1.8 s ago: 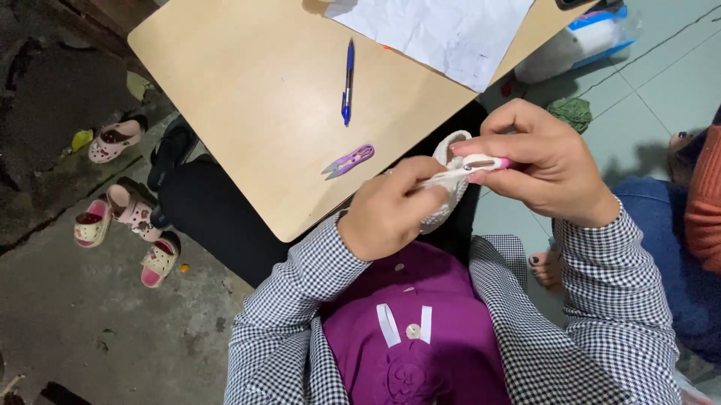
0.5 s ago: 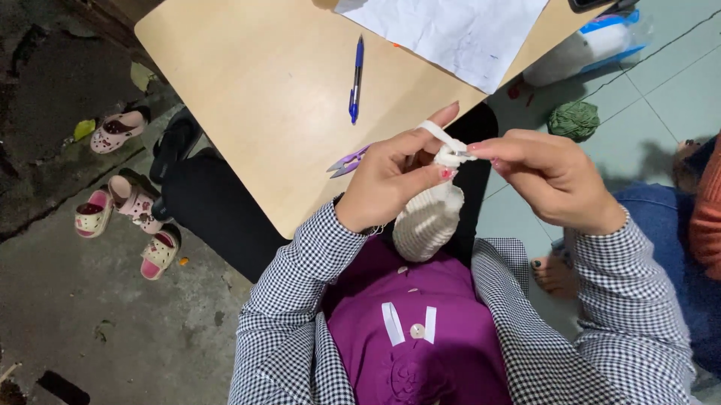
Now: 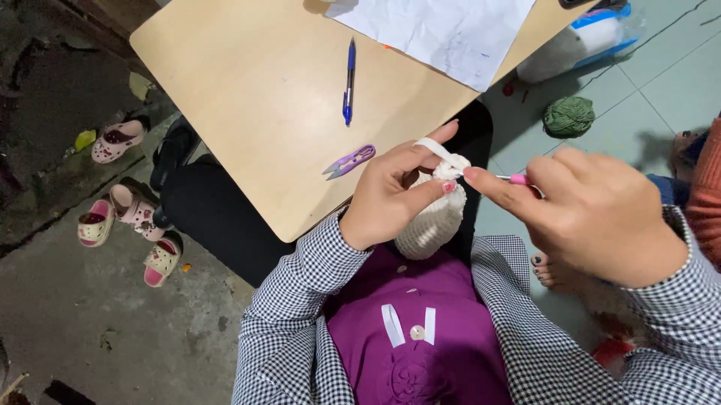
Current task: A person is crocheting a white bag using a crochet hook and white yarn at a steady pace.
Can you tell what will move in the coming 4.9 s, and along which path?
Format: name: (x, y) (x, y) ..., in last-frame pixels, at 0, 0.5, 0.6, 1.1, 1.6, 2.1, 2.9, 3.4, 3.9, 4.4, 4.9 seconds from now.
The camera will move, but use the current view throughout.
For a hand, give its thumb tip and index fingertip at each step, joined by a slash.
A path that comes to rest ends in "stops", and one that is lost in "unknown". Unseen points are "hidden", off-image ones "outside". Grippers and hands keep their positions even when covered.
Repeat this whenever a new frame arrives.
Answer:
white crocheted bag: (431, 214) (436, 212) (438, 213) (428, 211) (433, 215) (430, 217) (431, 220) (432, 223) (427, 217) (461, 185) (443, 187)
pink-handled crochet hook: (516, 179) (496, 189) (485, 187) (474, 187) (463, 187) (472, 184) (492, 185) (519, 198) (505, 193) (499, 194) (499, 193)
left hand: (452, 184)/(455, 176) (448, 183)/(446, 167) (447, 180)/(432, 145) (441, 184)/(407, 132) (454, 189)/(425, 110) (452, 187)/(430, 92) (447, 186)/(443, 102) (450, 187)/(461, 154) (459, 189)/(463, 176) (472, 192)/(489, 160) (464, 190)/(455, 180)
right hand: (530, 176)/(468, 169) (507, 193)/(457, 169) (497, 195)/(458, 169) (478, 189)/(452, 169) (463, 188)/(462, 172) (483, 181)/(464, 168) (501, 183)/(465, 170) (533, 201)/(477, 182) (508, 198)/(487, 177) (501, 199)/(481, 170) (495, 193)/(495, 181)

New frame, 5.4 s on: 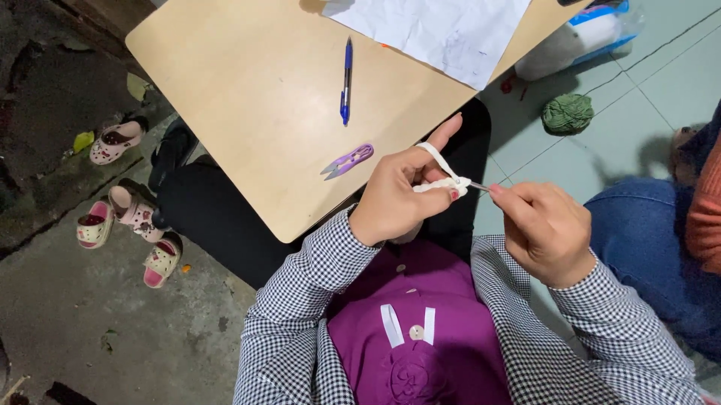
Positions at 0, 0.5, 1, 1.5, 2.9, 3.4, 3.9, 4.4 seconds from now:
white crocheted bag: (437, 191) (424, 213) (423, 210) (422, 214) (442, 226) (461, 233) (471, 226) (458, 217)
pink-handled crochet hook: (498, 194) (515, 211) (517, 205) (509, 216) (490, 194) (541, 225) (508, 206) (485, 199)
left hand: (455, 192)/(440, 193) (454, 207)/(431, 205) (457, 203)/(429, 199) (458, 209)/(436, 208) (451, 204)/(474, 152) (473, 234)/(496, 178) (474, 206)/(477, 155) (452, 171)/(464, 188)
right hand: (518, 199)/(494, 189) (528, 209)/(494, 205) (530, 204)/(496, 199) (519, 220)/(498, 208) (509, 187)/(474, 189) (536, 235)/(491, 212) (523, 221)/(490, 196) (481, 205)/(485, 187)

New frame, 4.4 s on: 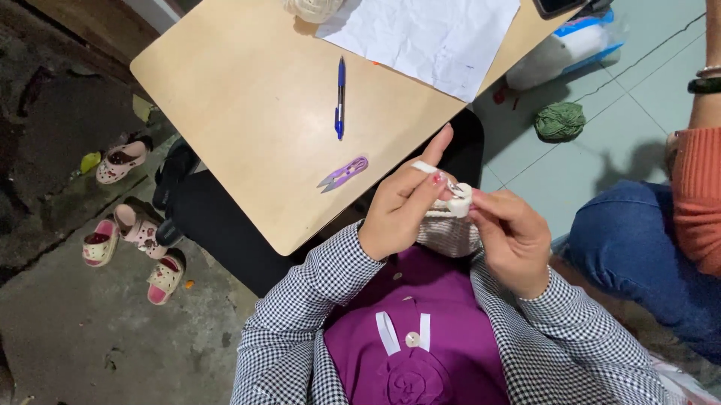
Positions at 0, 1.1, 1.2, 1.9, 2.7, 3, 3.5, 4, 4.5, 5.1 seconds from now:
white crocheted bag: (448, 225) (441, 224) (440, 225) (445, 229) (436, 231) (435, 232) (437, 239) (435, 242) (444, 233) (449, 222)
pink-handled crochet hook: (475, 207) (507, 206) (508, 206) (500, 212) (490, 204) (500, 205) (518, 218) (511, 230) (482, 204) (479, 195)
left hand: (440, 181)/(452, 197) (448, 201)/(447, 143) (446, 201)/(450, 146) (455, 218)/(468, 172) (456, 204)/(449, 162) (449, 205)/(441, 204) (447, 218)/(431, 219) (445, 224)/(443, 223) (445, 212)/(449, 181) (436, 220)/(434, 174)
right hand: (472, 213)/(474, 196) (517, 214)/(474, 190) (518, 212)/(474, 192) (500, 216)/(484, 193) (487, 204)/(483, 194) (513, 207)/(495, 202) (539, 219)/(504, 215) (529, 236)/(506, 226) (485, 213)/(470, 195) (486, 198)/(473, 185)

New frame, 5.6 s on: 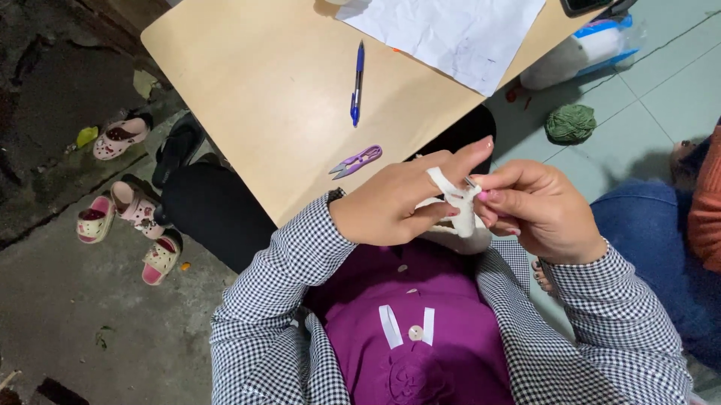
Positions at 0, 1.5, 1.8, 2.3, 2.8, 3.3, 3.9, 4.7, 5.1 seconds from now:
white crocheted bag: (464, 225) (416, 213) (390, 212) (413, 192) (403, 202) (427, 212) (430, 211) (397, 210) (412, 211)
pink-handled crochet hook: (483, 196) (485, 218) (515, 231) (505, 222) (495, 225) (483, 230) (471, 231) (458, 220) (457, 230)
left hand: (455, 207)/(478, 145) (429, 208)/(414, 212) (462, 215)/(464, 202) (495, 206)/(526, 187) (456, 209)/(462, 155) (444, 224)/(433, 154) (452, 213)/(463, 187) (442, 219)/(410, 150) (439, 229)/(403, 156)
right hand: (489, 197)/(478, 183) (491, 221)/(446, 206) (527, 249)/(480, 215) (514, 232)/(504, 230) (499, 223)/(473, 202) (484, 230)/(469, 214) (477, 236)/(464, 228) (464, 226)/(460, 204) (455, 229)/(453, 222)

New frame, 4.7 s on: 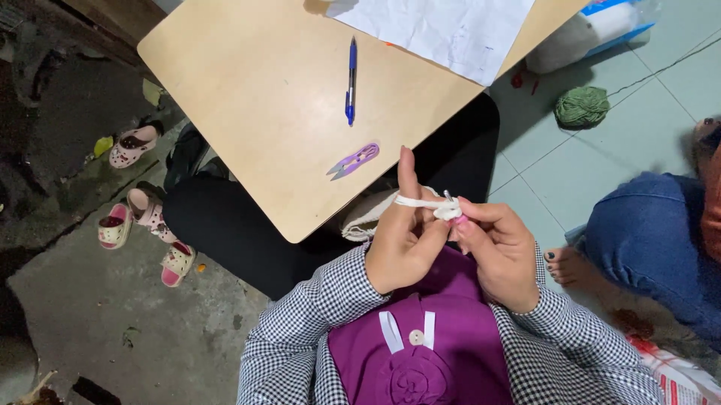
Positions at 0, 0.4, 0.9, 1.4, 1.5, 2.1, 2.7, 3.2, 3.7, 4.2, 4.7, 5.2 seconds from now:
white crocheted bag: (394, 211) (409, 211) (416, 202) (419, 205) (417, 205) (406, 207) (407, 206) (408, 206) (413, 208) (413, 206) (421, 195) (418, 217)
pink-handled crochet hook: (458, 218) (458, 229) (458, 218) (448, 221) (447, 220) (435, 227) (438, 226) (439, 229) (450, 227) (478, 225) (474, 208) (468, 219)
left hand: (442, 218)/(403, 150) (439, 228)/(396, 156) (426, 245)/(432, 220) (420, 223)/(405, 181) (406, 219)/(405, 194) (431, 231)/(408, 184) (423, 228)/(404, 224) (423, 233)/(406, 231) (426, 234)/(412, 231) (428, 225)/(422, 215) (429, 199)/(438, 199) (433, 215)/(447, 202)
right hand: (465, 224)/(460, 202) (457, 228)/(453, 222) (460, 220)/(454, 194) (449, 225)/(441, 203) (447, 225)/(439, 204) (439, 232)/(424, 205) (440, 230)/(435, 212) (444, 233)/(434, 216) (449, 233)/(438, 217) (479, 225)/(450, 217) (490, 224)/(466, 199) (472, 221)/(447, 193)

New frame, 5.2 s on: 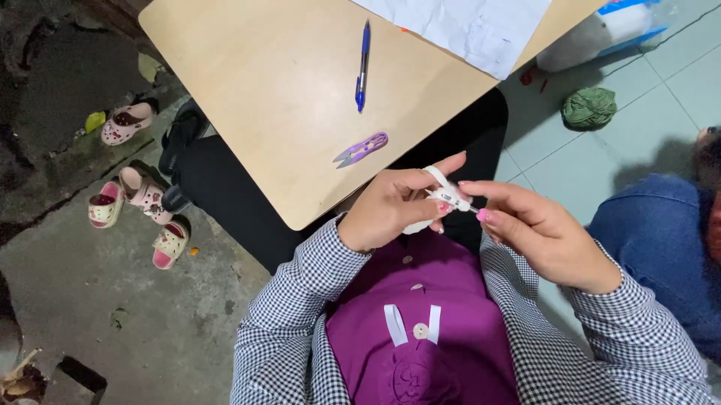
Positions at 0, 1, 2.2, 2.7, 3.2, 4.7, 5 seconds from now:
white crocheted bag: (430, 209) (424, 218) (442, 204) (409, 204) (422, 198) (428, 200) (427, 202)
pink-handled crochet hook: (481, 214) (509, 203) (495, 208) (528, 205) (519, 218) (474, 181) (479, 173)
left hand: (447, 209)/(461, 195) (450, 213)/(453, 210) (473, 210)/(476, 204) (464, 220)/(458, 213) (465, 224)/(450, 214) (437, 198)/(453, 121) (409, 173)/(414, 153)
right hand: (486, 216)/(461, 187) (530, 204)/(495, 201) (479, 213)/(483, 208) (505, 202)/(515, 224) (452, 216)/(464, 199) (439, 196)/(433, 172) (471, 187)/(453, 159)

